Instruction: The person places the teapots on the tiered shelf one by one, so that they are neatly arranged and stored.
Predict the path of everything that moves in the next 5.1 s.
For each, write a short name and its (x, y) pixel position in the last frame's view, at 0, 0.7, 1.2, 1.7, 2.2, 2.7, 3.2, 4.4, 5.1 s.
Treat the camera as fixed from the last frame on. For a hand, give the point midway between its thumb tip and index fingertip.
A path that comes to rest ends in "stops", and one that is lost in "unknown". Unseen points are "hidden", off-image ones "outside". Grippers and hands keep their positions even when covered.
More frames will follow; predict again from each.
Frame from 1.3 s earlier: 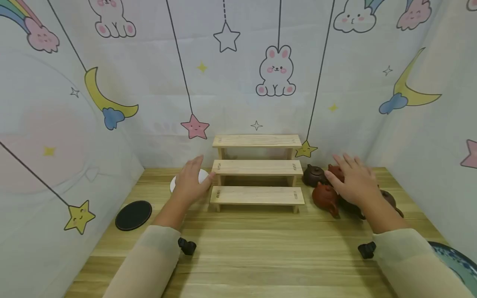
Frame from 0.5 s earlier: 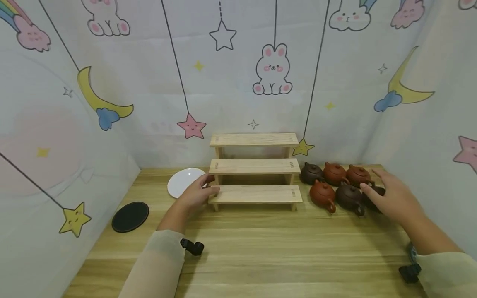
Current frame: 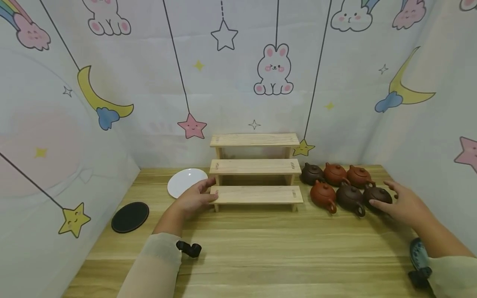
dark brown clay teapot: (377, 198) (377, 198) (376, 188) (334, 171) (283, 159) (253, 140) (240, 131) stops
right hand: (370, 188) (369, 193) (366, 183) (322, 168) (274, 156) (245, 137) (234, 128) (266, 159) (323, 180)

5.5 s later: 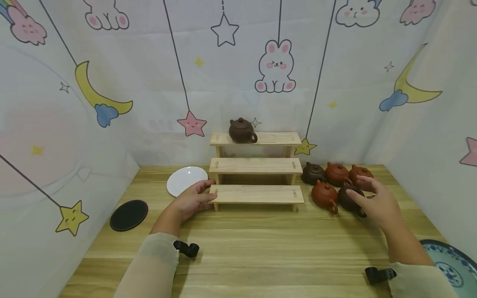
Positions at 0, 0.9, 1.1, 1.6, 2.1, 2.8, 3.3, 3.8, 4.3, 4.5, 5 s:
dark brown clay teapot: (350, 198) (351, 196) (351, 195) (352, 188) (322, 176) (284, 137) (277, 130) stops
right hand: (344, 182) (343, 192) (343, 192) (344, 183) (315, 172) (279, 134) (271, 125) (271, 125) (281, 130) (288, 141) (301, 163)

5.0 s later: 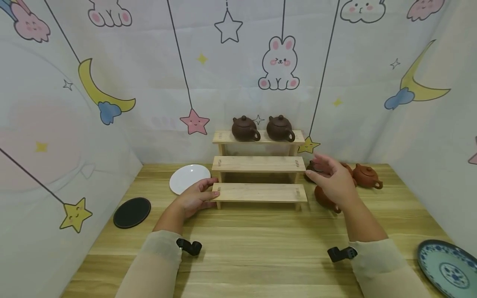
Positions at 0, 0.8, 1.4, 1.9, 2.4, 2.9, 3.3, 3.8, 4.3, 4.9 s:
red clay teapot: (324, 196) (324, 196) (328, 193) (327, 192) (326, 185) (294, 182) (263, 171) (247, 158) (243, 158) (243, 158)
right hand: (305, 161) (321, 178) (319, 188) (320, 188) (318, 178) (288, 177) (257, 167) (241, 153) (238, 152) (241, 153)

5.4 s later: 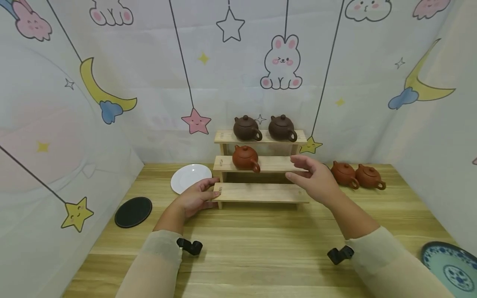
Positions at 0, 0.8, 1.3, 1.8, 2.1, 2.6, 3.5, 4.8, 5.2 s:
red flat-lidded clay teapot: (368, 176) (368, 176) (368, 176) (367, 175) (371, 173) (363, 174) (301, 181) (280, 158) (280, 159)
right hand: (283, 165) (362, 167) (364, 166) (360, 169) (363, 167) (353, 169) (292, 176) (274, 152) (278, 153)

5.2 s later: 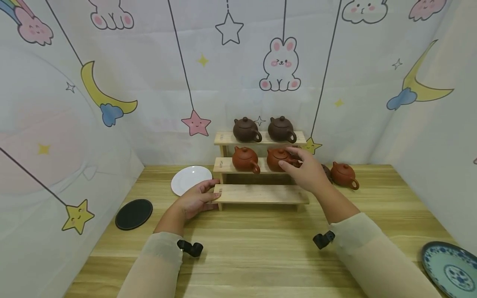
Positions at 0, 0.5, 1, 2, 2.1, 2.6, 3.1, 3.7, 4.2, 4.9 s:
red clay teapot: (343, 175) (343, 175) (343, 175) (343, 173) (344, 173) (346, 174) (327, 186) (276, 196) (249, 191) (242, 189)
right hand: (278, 154) (316, 163) (341, 164) (338, 167) (339, 167) (339, 170) (320, 182) (270, 193) (244, 188) (235, 185)

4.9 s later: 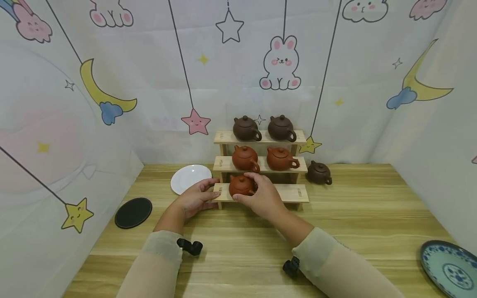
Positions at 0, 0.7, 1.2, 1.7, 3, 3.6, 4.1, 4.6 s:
dark brown flat-lidded clay teapot: (318, 172) (318, 172) (318, 172) (318, 172) (321, 172) (323, 181) (304, 189) (287, 188)
right hand: (235, 184) (264, 187) (303, 178) (317, 170) (316, 168) (315, 178) (298, 186) (281, 185)

